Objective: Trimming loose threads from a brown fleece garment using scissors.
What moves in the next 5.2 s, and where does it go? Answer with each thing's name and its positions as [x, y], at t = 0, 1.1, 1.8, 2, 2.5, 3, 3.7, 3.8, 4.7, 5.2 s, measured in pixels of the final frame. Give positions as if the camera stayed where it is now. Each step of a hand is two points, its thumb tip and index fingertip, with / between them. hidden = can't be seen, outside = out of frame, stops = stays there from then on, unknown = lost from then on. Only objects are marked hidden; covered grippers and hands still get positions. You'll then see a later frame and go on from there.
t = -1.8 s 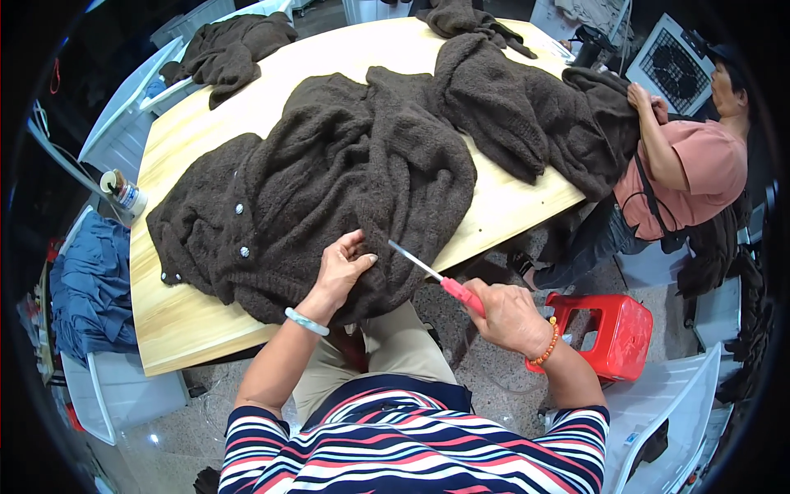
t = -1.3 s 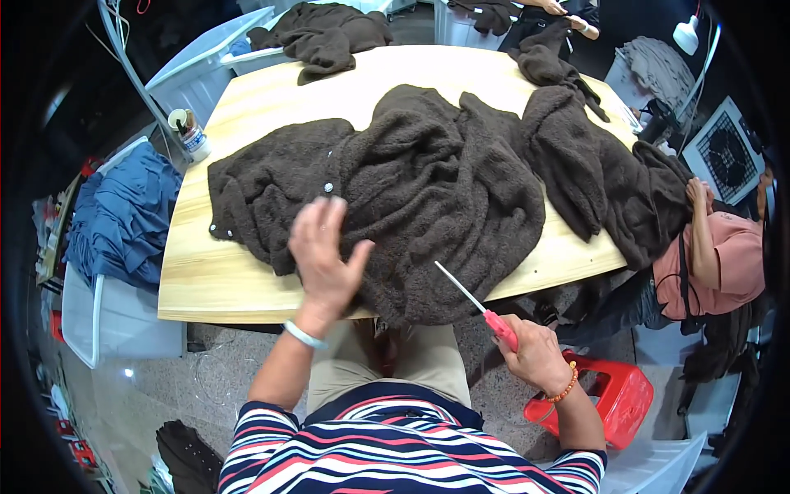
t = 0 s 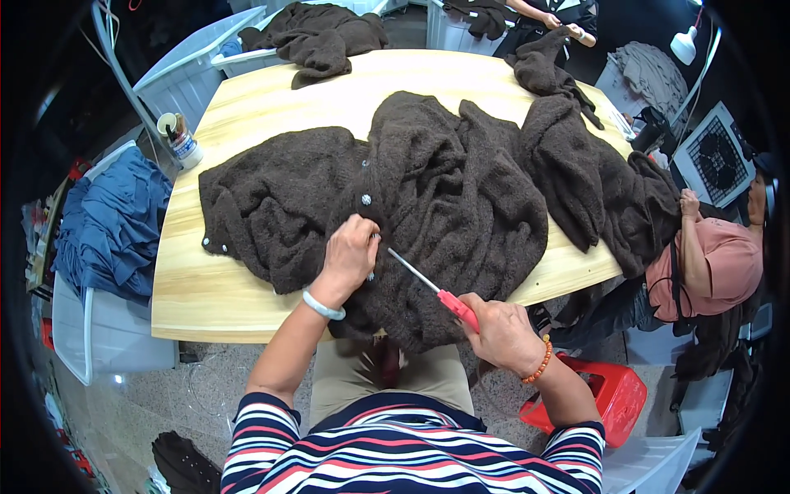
red-handled tool with long metal nozzle: [446, 298] [449, 274] [460, 259] [461, 264] [553, 299] [520, 357] [628, 199] [635, 183] [449, 274] [432, 271]
brown fleece cardigan: [442, 222] [443, 213] [449, 215] [454, 218] [471, 223] [530, 226] [618, 192] [593, 194] [590, 180] [590, 180]
brown fleece cardigan: [272, 204] [272, 204] [272, 204] [272, 204] [272, 204] [272, 204] [272, 204] [272, 204] [272, 204] [383, 231]
left hand: [375, 238]/[374, 230] [377, 219]/[384, 213] [400, 203]/[397, 200] [402, 210]/[402, 204] [437, 333]/[427, 261] [475, 297]/[489, 275] [491, 327]/[506, 304] [440, 305]/[448, 275] [283, 323]/[257, 294] [273, 305]/[267, 283]
right hand: [464, 322]/[465, 305] [472, 302]/[472, 287] [478, 283]/[487, 277] [478, 291]/[486, 281] [551, 319]/[559, 316] [527, 377]/[531, 365] [653, 175]/[656, 176] [625, 194]/[624, 197] [454, 313]/[458, 266] [459, 282]/[456, 273]

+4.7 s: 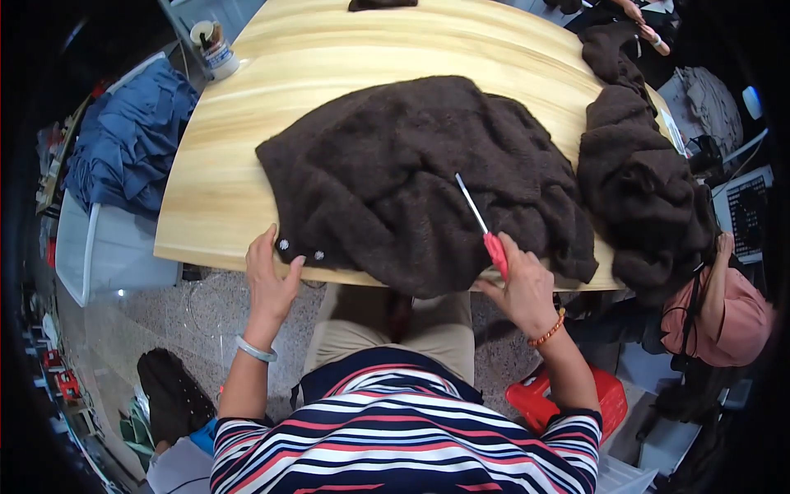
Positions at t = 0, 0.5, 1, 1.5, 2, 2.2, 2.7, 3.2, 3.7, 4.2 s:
red-handled tool with long metal nozzle: [490, 241] [473, 233] [629, 176] [586, 213] [463, 208] [428, 200] [448, 192] [447, 214] [493, 232] [521, 245]
brown fleece cardigan: [426, 179] [437, 178] [474, 173] [474, 170] [461, 173] [458, 171] [451, 167] [465, 169] [473, 178] [480, 178]
left hand: [301, 257]/[279, 222] [294, 236]/[292, 211] [275, 115]/[275, 96] [338, 130]/[336, 130] [356, 151]/[358, 136] [351, 153]/[351, 134] [382, 149]/[379, 138] [380, 153]/[374, 148] [416, 164]/[416, 158] [448, 174]/[450, 165]
right hand: [485, 283]/[503, 235] [498, 252]/[497, 242] [610, 209]/[613, 200] [583, 239]/[582, 220] [474, 236]/[490, 220] [446, 228]/[466, 214] [454, 222]/[469, 208] [463, 240]/[476, 229] [504, 261]/[513, 246] [528, 272]/[537, 260]

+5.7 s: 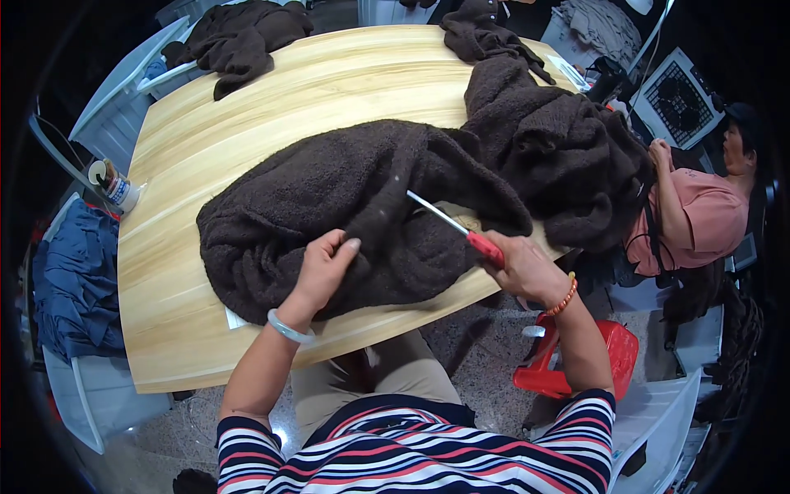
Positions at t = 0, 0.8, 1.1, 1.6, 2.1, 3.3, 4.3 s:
red-handled tool with long metal nozzle: [475, 240] [442, 266] [416, 226] [426, 226] [442, 290] [421, 298] [413, 312]
brown fleece cardigan: [358, 216] [356, 229] [350, 233] [333, 234] [337, 229] [328, 227] [328, 224]
left hand: [357, 245]/[359, 248] [341, 294]/[351, 280] [295, 318]/[310, 311] [383, 322]/[378, 282] [389, 304]/[385, 272] [361, 316]/[355, 275] [366, 312]/[363, 285]
right hand: [484, 261]/[480, 243] [444, 292]/[440, 263] [431, 252]/[420, 221] [444, 244]/[427, 220] [455, 308]/[447, 283] [439, 311]/[431, 293] [433, 319]/[439, 306]

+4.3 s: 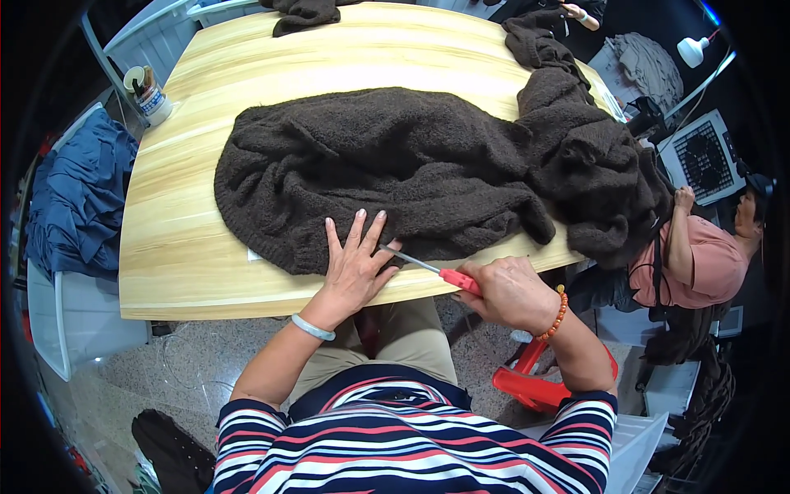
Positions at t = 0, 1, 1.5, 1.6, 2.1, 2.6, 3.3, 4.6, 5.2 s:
red-handled tool with long metal nozzle: [448, 275] [465, 268] [426, 284] [429, 282] [400, 293] [463, 263] [454, 258] [463, 265] [314, 382]
left hand: [392, 271]/[397, 242] [403, 267]/[401, 237] [387, 282]/[391, 243] [359, 272]/[358, 235] [308, 230]/[305, 214] [397, 261]/[401, 229] [396, 270]/[401, 245] [403, 271]/[405, 238] [302, 229]/[293, 198]
right hand: [468, 286]/[474, 275] [479, 290]/[478, 268] [446, 304]/[445, 279] [447, 303]/[445, 278] [415, 311]/[416, 287] [469, 286]/[465, 261] [470, 272]/[477, 261] [465, 291]/[466, 268] [320, 398]/[298, 371]

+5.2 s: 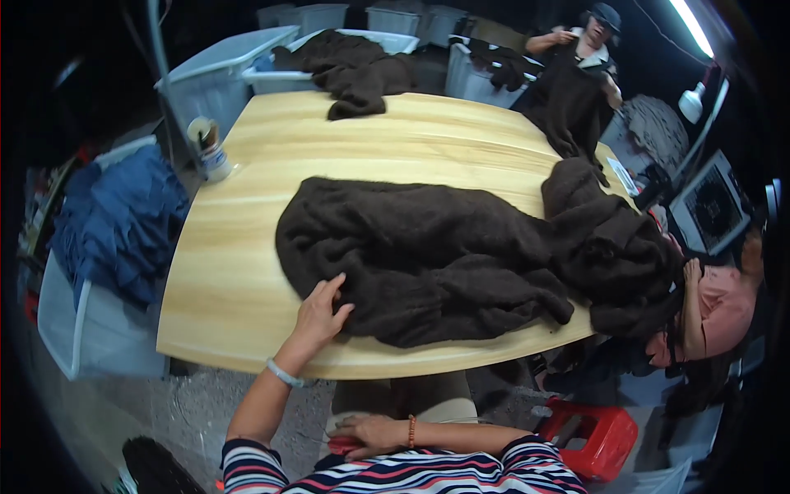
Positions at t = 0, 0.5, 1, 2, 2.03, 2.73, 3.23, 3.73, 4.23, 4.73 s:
red-handled tool with long metal nozzle: [344, 443] [352, 421] stops
brown fleece cardigan: [420, 259] [416, 262] [414, 275] [435, 276] [435, 276] [434, 282] [428, 277] [417, 288] [421, 293] [422, 297]
left hand: [350, 305]/[344, 277] [304, 210]/[299, 204] [302, 198]/[297, 168] [319, 302]/[313, 291] [325, 300]/[319, 288] [301, 353]/[303, 341] [333, 333]/[328, 328] [329, 350]/[322, 333] [318, 364]/[313, 349] [321, 362]/[320, 357]
right hand: [349, 458]/[330, 432] [500, 195]/[501, 188] [483, 242]/[485, 226] [519, 284]/[522, 277] [512, 290]/[514, 278] [526, 302]/[528, 291] [411, 324]/[407, 294] [428, 323]/[424, 300] [340, 347]/[338, 345] [334, 367]/[336, 358]

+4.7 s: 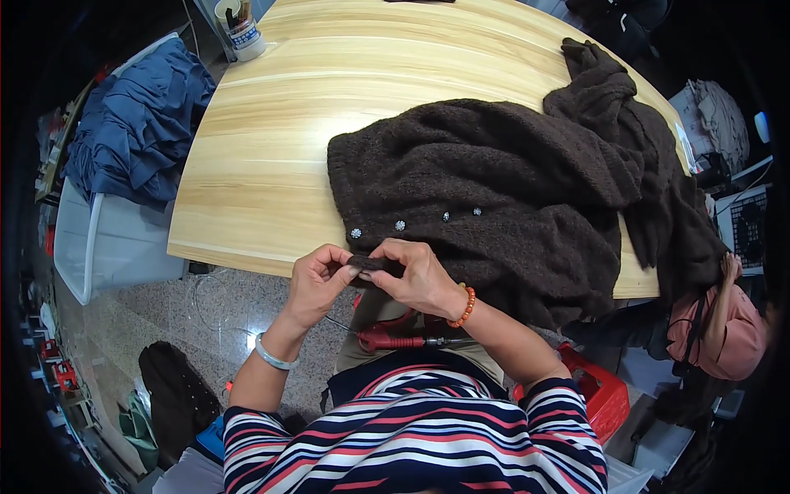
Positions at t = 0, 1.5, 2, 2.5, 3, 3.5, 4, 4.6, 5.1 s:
brown fleece cardigan: [481, 207] [512, 212] [519, 202] [523, 209] [517, 202] [524, 205] [516, 206] [495, 199] [490, 201]
left hand: [355, 267]/[354, 261] [338, 206]/[338, 204] [347, 224]/[343, 230] [350, 228]/[355, 230] [355, 235]/[360, 240] [365, 247]/[370, 231] [345, 239]/[347, 232] [369, 239]/[372, 233] [380, 243]/[382, 236]
right hand: [370, 275]/[373, 264] [366, 286]/[366, 271] [362, 264]/[363, 252] [375, 253]/[374, 241] [373, 252]/[374, 234] [375, 253]/[374, 235] [371, 259]/[368, 246] [396, 247]/[390, 235] [392, 251]/[396, 253]

